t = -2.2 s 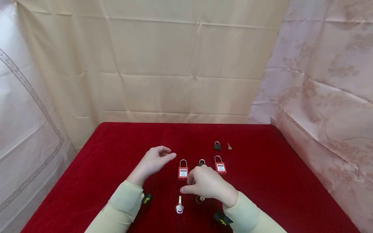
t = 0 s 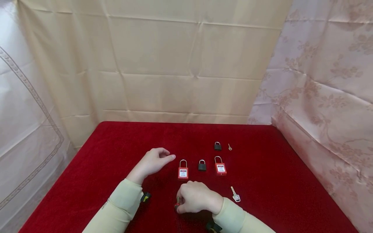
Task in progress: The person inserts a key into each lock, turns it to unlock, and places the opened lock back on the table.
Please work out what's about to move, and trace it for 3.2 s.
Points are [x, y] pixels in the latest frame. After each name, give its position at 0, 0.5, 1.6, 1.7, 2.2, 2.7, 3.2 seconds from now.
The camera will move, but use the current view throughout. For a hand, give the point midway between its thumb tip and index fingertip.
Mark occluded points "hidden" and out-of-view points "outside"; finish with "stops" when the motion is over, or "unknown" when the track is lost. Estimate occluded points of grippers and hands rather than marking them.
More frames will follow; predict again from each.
silver key with red ring: [177, 206] [181, 184] [193, 161] stops
left hand: [173, 156] [171, 155] [168, 154] [170, 155] [179, 162] [183, 169] [185, 172]
right hand: [181, 210] [183, 191] [192, 170] stops

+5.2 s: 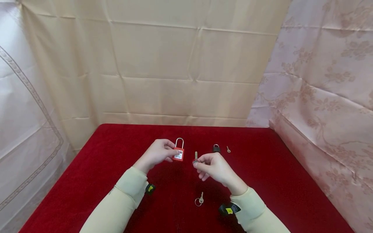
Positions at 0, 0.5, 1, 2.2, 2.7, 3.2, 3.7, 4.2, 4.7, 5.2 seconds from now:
red padlock with white label: [179, 153] [173, 149] [171, 151] [170, 151] [170, 150] [172, 150] [175, 151] [178, 152] stops
silver key with red ring: [196, 160] [195, 160] [195, 159] [196, 159] [195, 160] [188, 163] [179, 171] stops
left hand: [178, 151] [171, 147] [171, 148] [169, 149] [169, 148] [171, 148] [174, 149] [176, 150] [179, 151] [179, 151]
right hand: [196, 167] [195, 166] [194, 163] [194, 164] [194, 165] [187, 170] [180, 177] stops

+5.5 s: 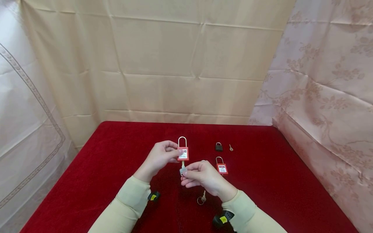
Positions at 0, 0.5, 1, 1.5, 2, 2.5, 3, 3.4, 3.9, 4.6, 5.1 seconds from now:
red padlock with white label: [183, 153] [183, 153] [185, 155] [185, 154] [183, 150] [181, 147] stops
silver key with red ring: [183, 170] [184, 168] [184, 168] [185, 166] [183, 162] stops
left hand: [182, 150] [182, 151] [183, 154] [184, 152] [180, 148] [178, 145] stops
right hand: [183, 174] [184, 173] [185, 172] [186, 168] [183, 164] [183, 160] [183, 159] [183, 159] [182, 160] [180, 162] [183, 160]

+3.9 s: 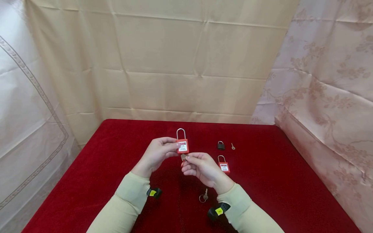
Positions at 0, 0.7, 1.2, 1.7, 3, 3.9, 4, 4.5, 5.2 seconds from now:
red padlock with white label: [182, 145] [184, 146] [183, 146] [183, 145] [191, 156] [195, 162] [195, 162] [195, 163] [197, 167]
silver key with red ring: [184, 157] [185, 159] [184, 158] [185, 158] [191, 169] [194, 175] [194, 175] [195, 176] [195, 180]
left hand: [180, 143] [181, 145] [181, 143] [181, 143] [188, 153] [192, 159] [192, 160] [193, 161] [195, 165]
right hand: [185, 158] [183, 160] [186, 158] [198, 148] [206, 143] [201, 150] stops

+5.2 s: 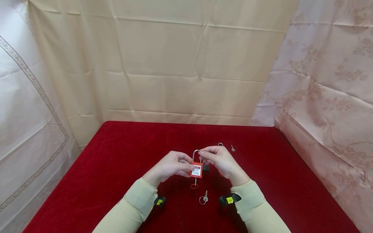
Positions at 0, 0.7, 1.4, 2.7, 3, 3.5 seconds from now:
red padlock with white label: [196, 169] [198, 171] [198, 171] [200, 176] [200, 176] hidden
silver key with red ring: [195, 182] [197, 184] [197, 184] [197, 189] [197, 189] hidden
left hand: [194, 166] [196, 169] [196, 169] [199, 173] [199, 174] unknown

